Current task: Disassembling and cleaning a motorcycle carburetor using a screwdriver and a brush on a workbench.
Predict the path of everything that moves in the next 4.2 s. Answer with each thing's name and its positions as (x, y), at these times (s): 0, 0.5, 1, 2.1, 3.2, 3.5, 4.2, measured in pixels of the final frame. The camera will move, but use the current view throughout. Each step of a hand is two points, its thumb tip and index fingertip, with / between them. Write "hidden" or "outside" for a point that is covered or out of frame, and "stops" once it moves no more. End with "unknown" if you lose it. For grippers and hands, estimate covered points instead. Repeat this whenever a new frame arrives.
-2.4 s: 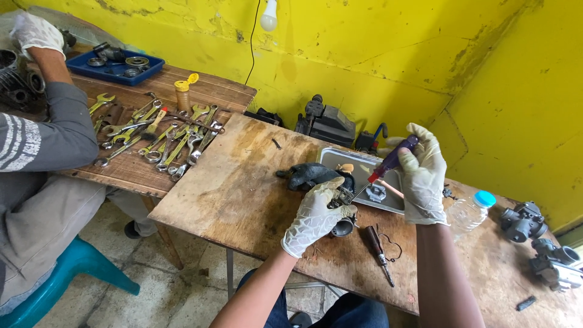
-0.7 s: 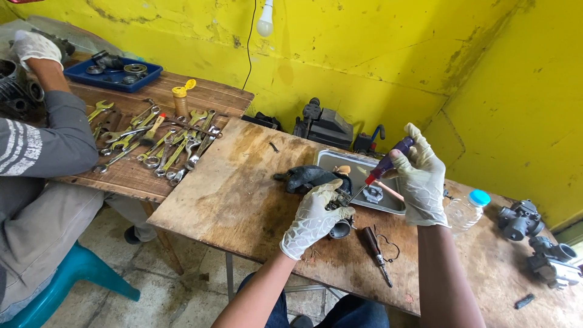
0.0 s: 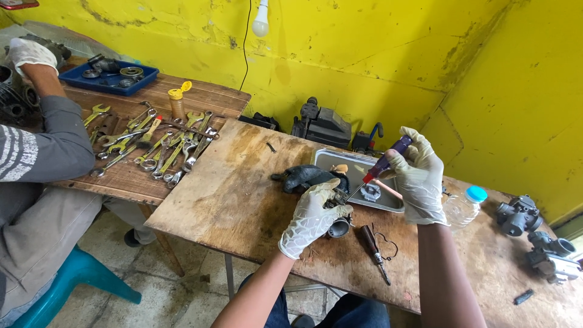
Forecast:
purple and red screwdriver: (380, 166) (397, 174) (397, 179) (392, 174) (390, 174) (387, 172) (381, 159)
left hand: (353, 207)/(341, 199) (352, 213)/(343, 200) (351, 213)/(344, 200) (353, 212)/(345, 201) (345, 213)/(339, 198) (341, 206)/(337, 182) (342, 206)/(338, 181)
right hand: (385, 153)/(403, 129) (412, 160)/(431, 139) (407, 167)/(427, 146) (403, 165)/(419, 139) (401, 154)/(415, 138) (399, 154)/(413, 137) (390, 141)/(400, 125)

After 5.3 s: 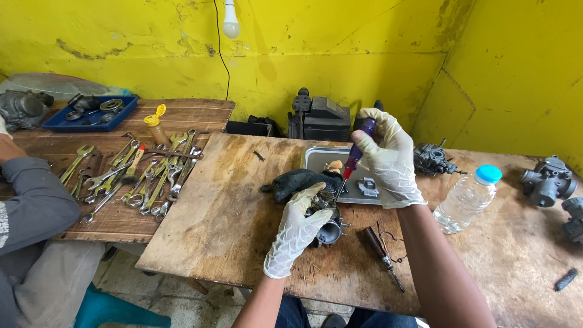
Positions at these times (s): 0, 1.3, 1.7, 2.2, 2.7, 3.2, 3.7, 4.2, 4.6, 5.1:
purple and red screwdriver: (355, 155) (356, 153) (359, 154) (361, 152) (358, 154) (360, 153) (360, 153) (362, 153) (361, 153) (363, 169)
right hand: (353, 133)/(367, 110) (358, 129)/(365, 110) (358, 129)/(369, 110) (364, 125)/(367, 110) (357, 126)/(365, 111) (362, 124)/(365, 107) (367, 126)/(371, 108) (365, 127)/(367, 109) (373, 127)/(370, 106) (346, 179)/(339, 166)

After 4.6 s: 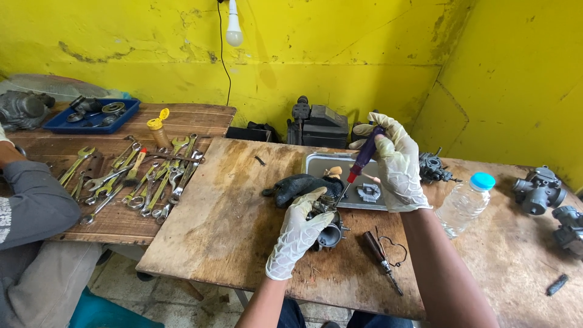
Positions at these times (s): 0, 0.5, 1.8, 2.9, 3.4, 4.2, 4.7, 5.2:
purple and red screwdriver: (363, 159) (364, 173) (346, 204) (360, 197) (368, 194) (366, 219) (356, 235) (365, 239)
left hand: (335, 215)/(329, 190) (336, 216)/(329, 190) (335, 215)/(327, 190) (318, 196)/(326, 190) (318, 201)/(328, 196) (308, 200)/(322, 195) (304, 200)/(319, 192) (293, 201)/(308, 184)
right hand: (375, 134)/(371, 113) (348, 183)/(342, 170) (324, 214)/(323, 208) (340, 203)/(339, 197) (360, 197)/(360, 193) (350, 222)/(346, 212) (333, 248)/(331, 213) (330, 245)/(328, 213)

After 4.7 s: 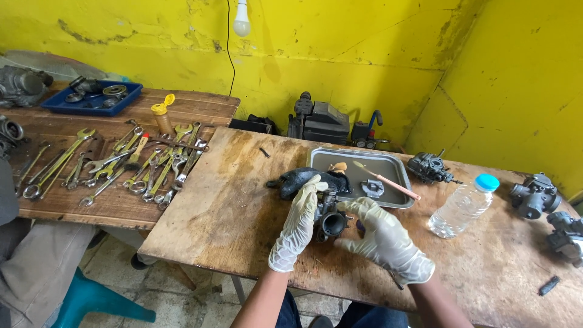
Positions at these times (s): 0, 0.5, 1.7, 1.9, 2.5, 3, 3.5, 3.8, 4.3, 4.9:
grey metal carburetor: (330, 217) (328, 216) (332, 214) (334, 216) (331, 220) (333, 226) (336, 227) (337, 226) (342, 215) (346, 215)
purple and red screwdriver: (362, 229) (370, 233) (377, 217) (377, 215) (373, 217) hidden hidden hidden hidden (450, 221)
thin black gasket ring: hidden hidden hidden hidden hidden hidden hidden hidden (409, 266) (432, 273)
left hand: (313, 192)/(327, 185) (302, 192)/(316, 176) (292, 191)/(320, 180) (301, 196)/(326, 183) (336, 216)/(328, 190) (322, 197)/(324, 192) (333, 191)/(330, 194) (335, 196)/(333, 198) (353, 232)/(333, 194) (352, 228)/(336, 194)
right hand: (338, 241)/(338, 207) (334, 238)/(335, 206) (345, 215)/(350, 199) (348, 213)/(350, 202) (340, 215)/(344, 210) (342, 216)/(341, 213) (346, 221)/(342, 217) (348, 219)/(346, 216) (360, 213)/(357, 213) (450, 191)/(444, 209)

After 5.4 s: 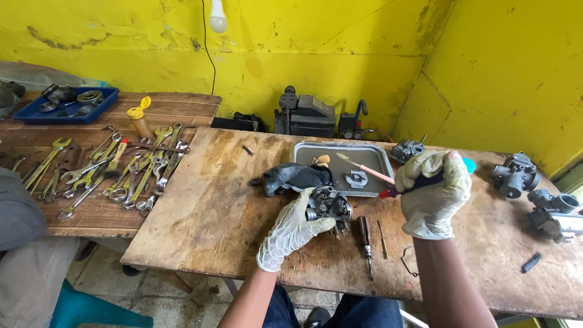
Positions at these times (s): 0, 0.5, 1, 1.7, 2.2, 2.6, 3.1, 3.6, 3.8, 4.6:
purple and red screwdriver: (407, 187) (389, 184) (393, 194) (386, 195) (380, 186) (379, 178) (392, 189) (394, 194) stops
left hand: (339, 222)/(319, 188) (341, 223)/(321, 187) (347, 223)/(331, 190) (341, 215)/(335, 190) (336, 208)/(339, 184) (334, 217)/(336, 185) (333, 217)/(333, 185) (336, 212)/(336, 183) (340, 210)/(336, 186) (340, 213)/(338, 188)
right hand: (453, 151)/(430, 173) (421, 146)/(404, 168) (434, 158)/(412, 177) (428, 169)/(413, 191) (426, 163)/(414, 191) (420, 157)/(409, 178) (414, 181)/(427, 177) (410, 190)/(426, 177) (415, 192)/(428, 179) (419, 191)/(425, 177)

